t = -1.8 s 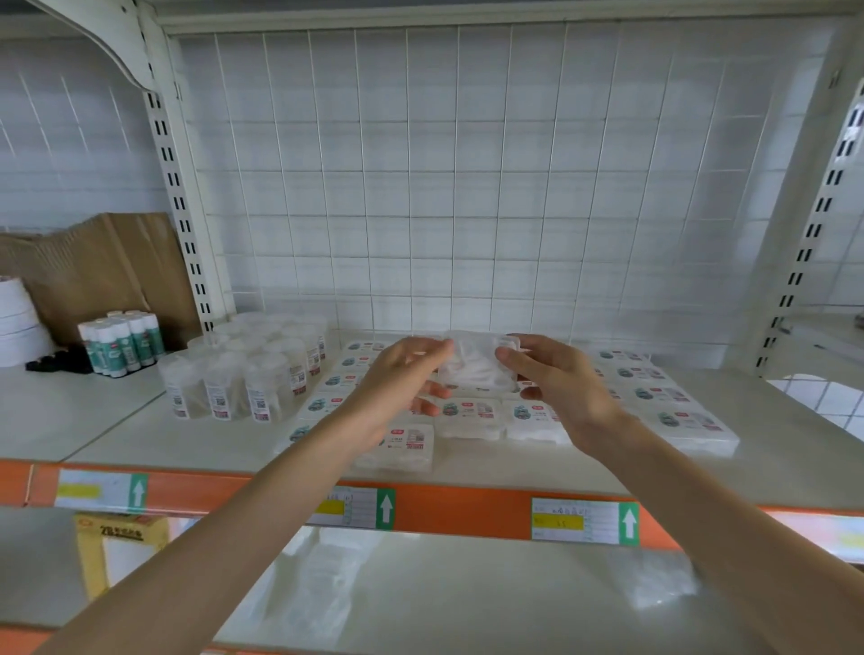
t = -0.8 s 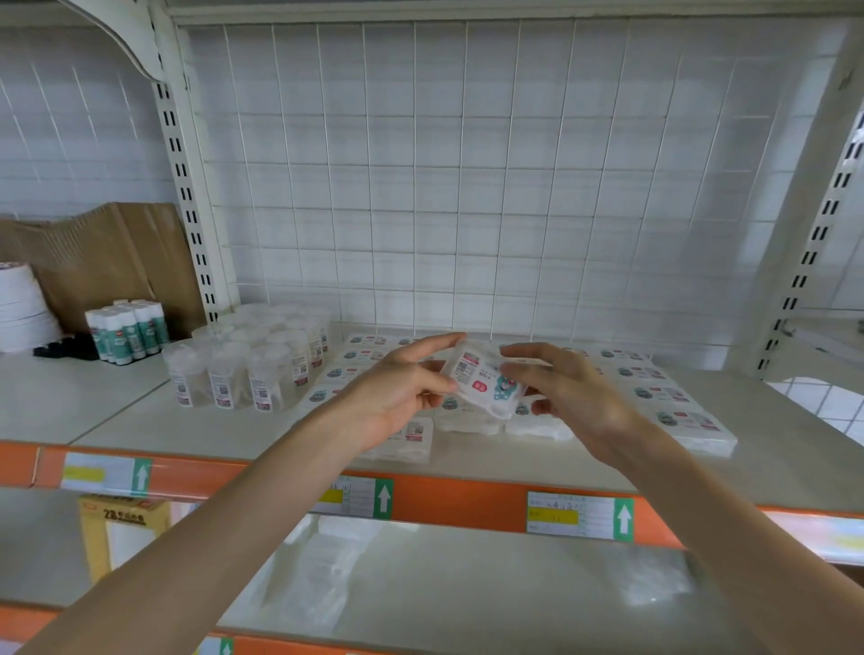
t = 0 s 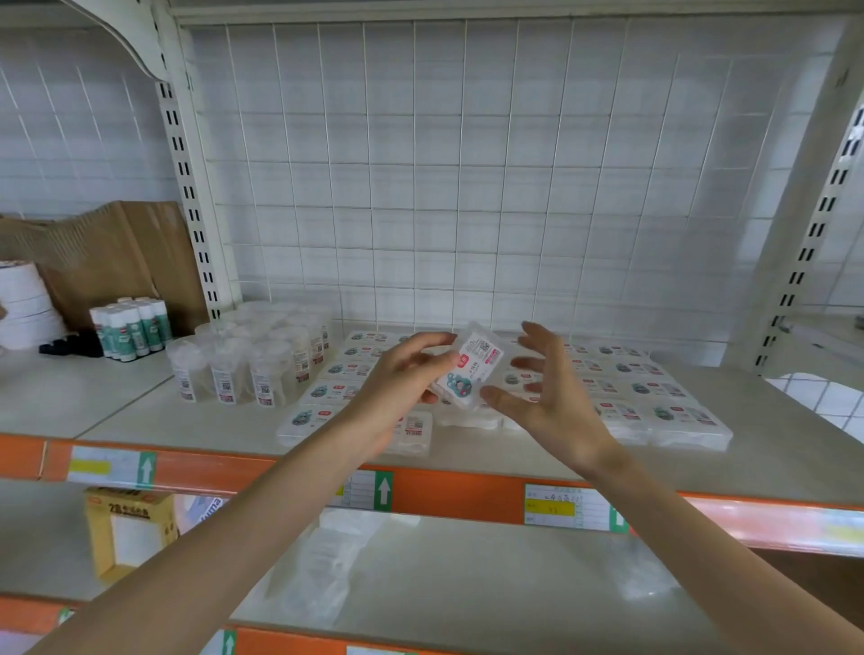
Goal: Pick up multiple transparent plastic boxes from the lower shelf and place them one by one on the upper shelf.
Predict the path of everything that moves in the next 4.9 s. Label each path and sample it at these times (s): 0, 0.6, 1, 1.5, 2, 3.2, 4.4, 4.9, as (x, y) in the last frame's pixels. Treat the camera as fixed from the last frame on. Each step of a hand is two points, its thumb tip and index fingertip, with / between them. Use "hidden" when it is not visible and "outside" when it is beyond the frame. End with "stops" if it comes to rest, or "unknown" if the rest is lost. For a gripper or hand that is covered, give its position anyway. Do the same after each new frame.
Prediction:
clear plastic box with label: (470, 366) (482, 408) (481, 437) (471, 438) stops
clear plastic box with label: (393, 367) (393, 367) (393, 367) (393, 367) (392, 371) (472, 376) (490, 385) (509, 391)
left hand: (456, 354)/(461, 339) (447, 385)/(456, 374) (419, 440)/(422, 423) (422, 437)/(421, 430) (411, 362)/(417, 341) (440, 314)/(442, 354) (467, 355)/(471, 354) (473, 372)/(484, 369)
right hand: (483, 390)/(516, 326) (477, 435)/(481, 395) (475, 459)/(474, 417) (463, 463)/(463, 425) (470, 432)/(472, 426) (499, 372)/(494, 363) (501, 376)/(495, 357) (503, 423)/(513, 361)

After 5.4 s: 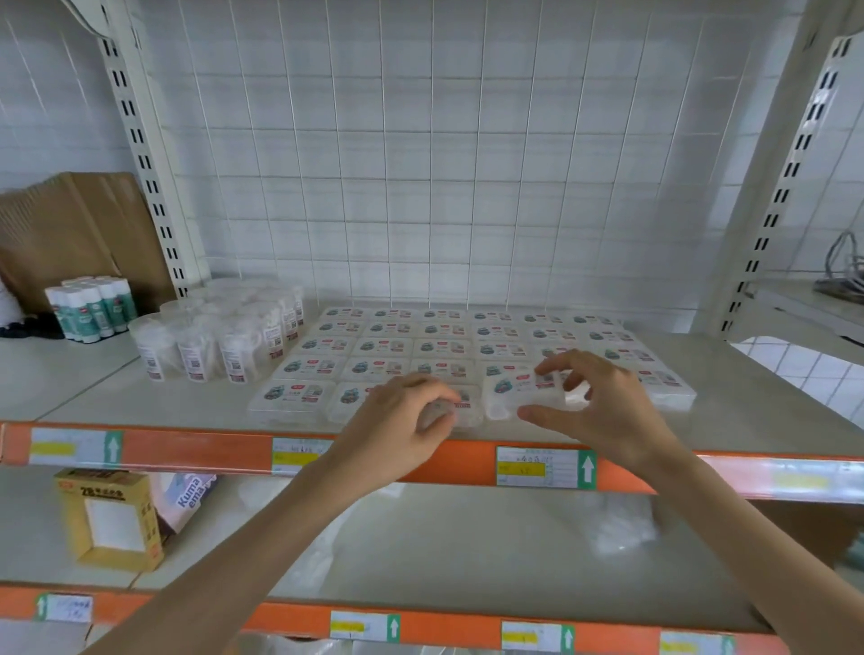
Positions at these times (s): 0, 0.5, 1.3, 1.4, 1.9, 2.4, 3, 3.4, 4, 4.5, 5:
clear plastic box with label: (522, 390) (524, 407) stops
clear plastic box with label: hidden hidden hidden hidden hidden hidden hidden hidden (603, 518) (552, 527) (462, 532)
clear plastic box with label: hidden hidden hidden hidden hidden hidden hidden hidden (637, 504) (602, 522) (549, 531)
left hand: (451, 410)/(458, 399) (450, 420)/(454, 408) (457, 439)/(452, 383) (458, 461)/(454, 405) (386, 642)/(389, 560) outside/(380, 652) (577, 565)/(568, 518) (628, 539)/(605, 497) (607, 541)/(597, 501) (564, 553)/(543, 505) (466, 566)/(455, 519)
right hand: (519, 414)/(534, 377) (517, 434)/(529, 400) (540, 419)/(544, 391) (543, 442)/(543, 412) (497, 608)/(500, 560) (459, 637)/(463, 582) (598, 517)/(616, 497) (629, 515)/(634, 491) (632, 511)/(646, 498) (585, 513)/(598, 507) (533, 536)/(551, 515)

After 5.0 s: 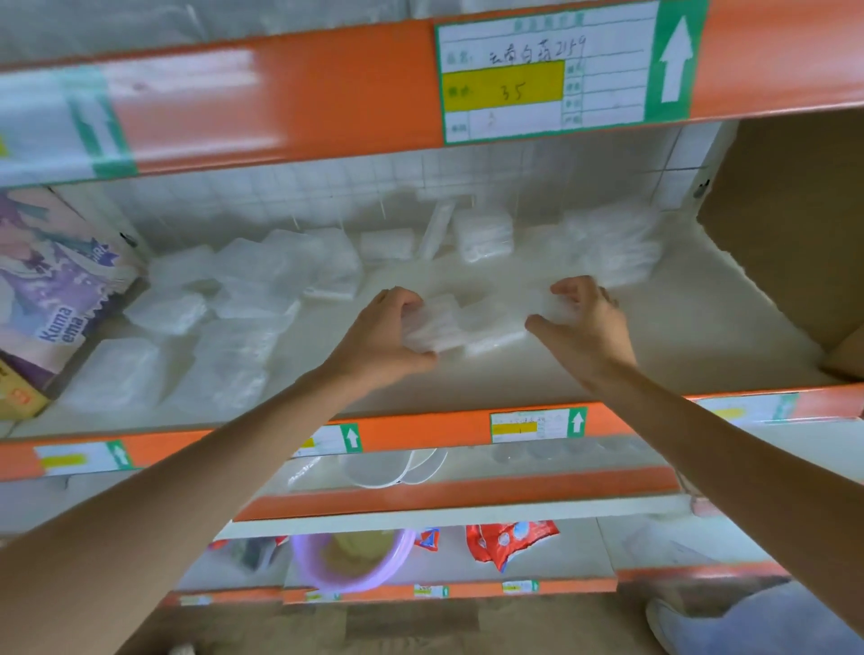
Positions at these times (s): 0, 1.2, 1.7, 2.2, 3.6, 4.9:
clear plastic box with label: (432, 324) (415, 351) (306, 400) hidden outside outside
clear plastic box with label: (551, 308) (546, 348) (474, 388) (490, 159) outside outside
left hand: (438, 362)/(421, 311) (407, 395)/(409, 315) (290, 456)/(313, 334) unknown
right hand: (529, 315)/(553, 288) (519, 382)/(550, 322) (428, 447)/(467, 333) unknown

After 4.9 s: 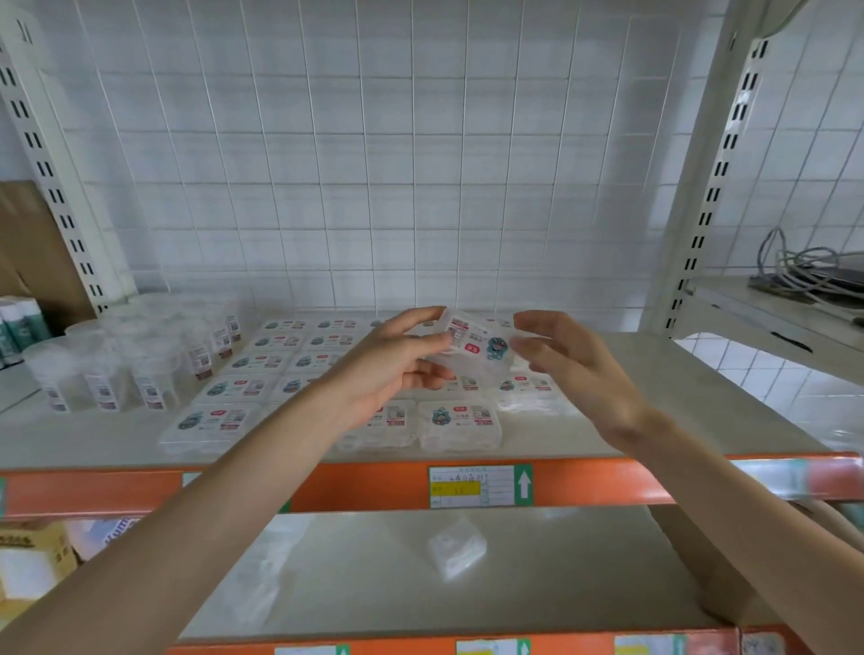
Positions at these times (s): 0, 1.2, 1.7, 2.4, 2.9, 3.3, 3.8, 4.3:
clear plastic box with label: (477, 347) (543, 394) (545, 420) stops
clear plastic box with label: (539, 357) (539, 357) (539, 357) (539, 357) (529, 355) (514, 362) (495, 360) (486, 355)
left hand: (454, 343)/(451, 313) (483, 388)/(485, 380) (469, 428)/(465, 417) (467, 431)/(462, 420) (468, 430)/(464, 419) (471, 399)/(451, 359) (460, 362)/(459, 341) (423, 324)/(444, 352)
right hand: (511, 341)/(510, 317) (537, 424)/(544, 381) (542, 447)/(536, 407) (541, 395)/(542, 378) (530, 378)/(530, 351) (519, 387)/(524, 342) (514, 377)/(527, 324) (524, 364)/(522, 330)

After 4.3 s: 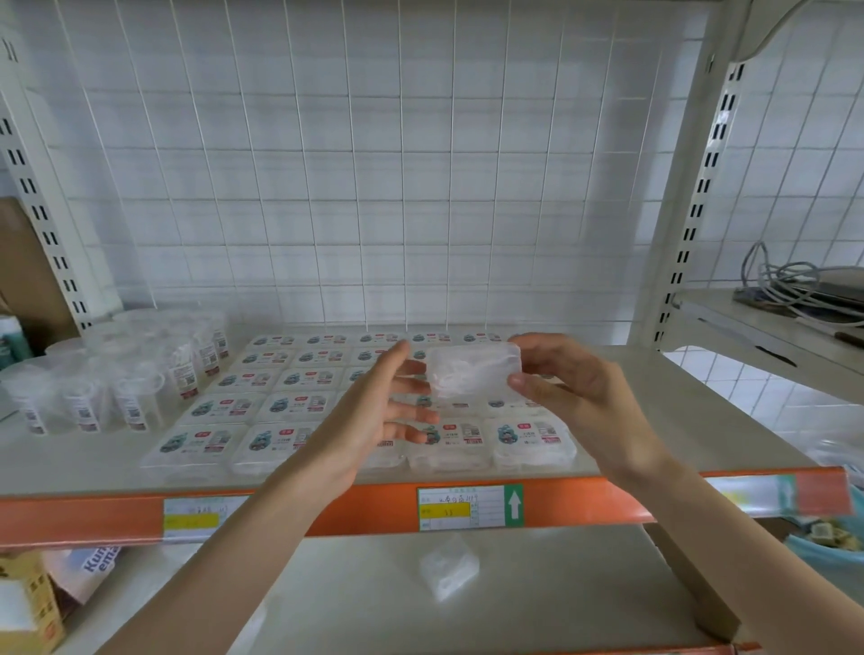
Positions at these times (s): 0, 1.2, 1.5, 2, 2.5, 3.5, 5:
clear plastic box with label: (474, 374) (503, 372) (528, 392) (614, 412) (618, 438) (619, 456) (619, 456)
clear plastic box with label: (448, 567) (448, 567) (448, 567) (448, 567) (448, 567) (448, 567) (462, 555)
left hand: (410, 343)/(433, 370) (471, 381)/(468, 357) (485, 377)/(493, 368) (544, 447)/(533, 412) (535, 454)/(526, 431) (550, 509)/(526, 442) (465, 574)/(459, 543)
right hand: (513, 383)/(510, 349) (524, 370)/(524, 341) (517, 428)/(528, 362) (611, 448)/(609, 395) (613, 465)/(606, 426) (599, 500)/(585, 448) (536, 517)/(552, 470)

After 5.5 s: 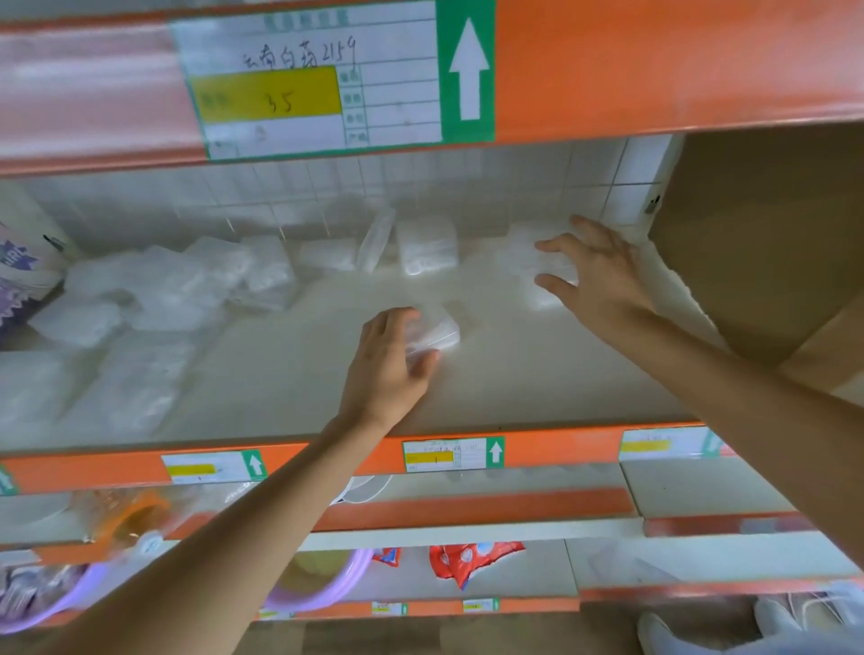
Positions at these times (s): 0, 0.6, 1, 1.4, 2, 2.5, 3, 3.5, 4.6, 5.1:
clear plastic box with label: (432, 331) (404, 372) (320, 432) (14, 592) hidden outside outside outside outside outside
clear plastic box: (548, 277) (511, 338) (455, 407) (409, 467) hidden outside outside stops
left hand: (429, 353)/(416, 316) (404, 401)/(392, 350) (335, 461)/(324, 384) (91, 647)/(154, 432) unknown
right hand: (542, 274)/(541, 244) (500, 366)/(517, 297) (443, 441)/(467, 347) (371, 530)/(409, 356) unknown

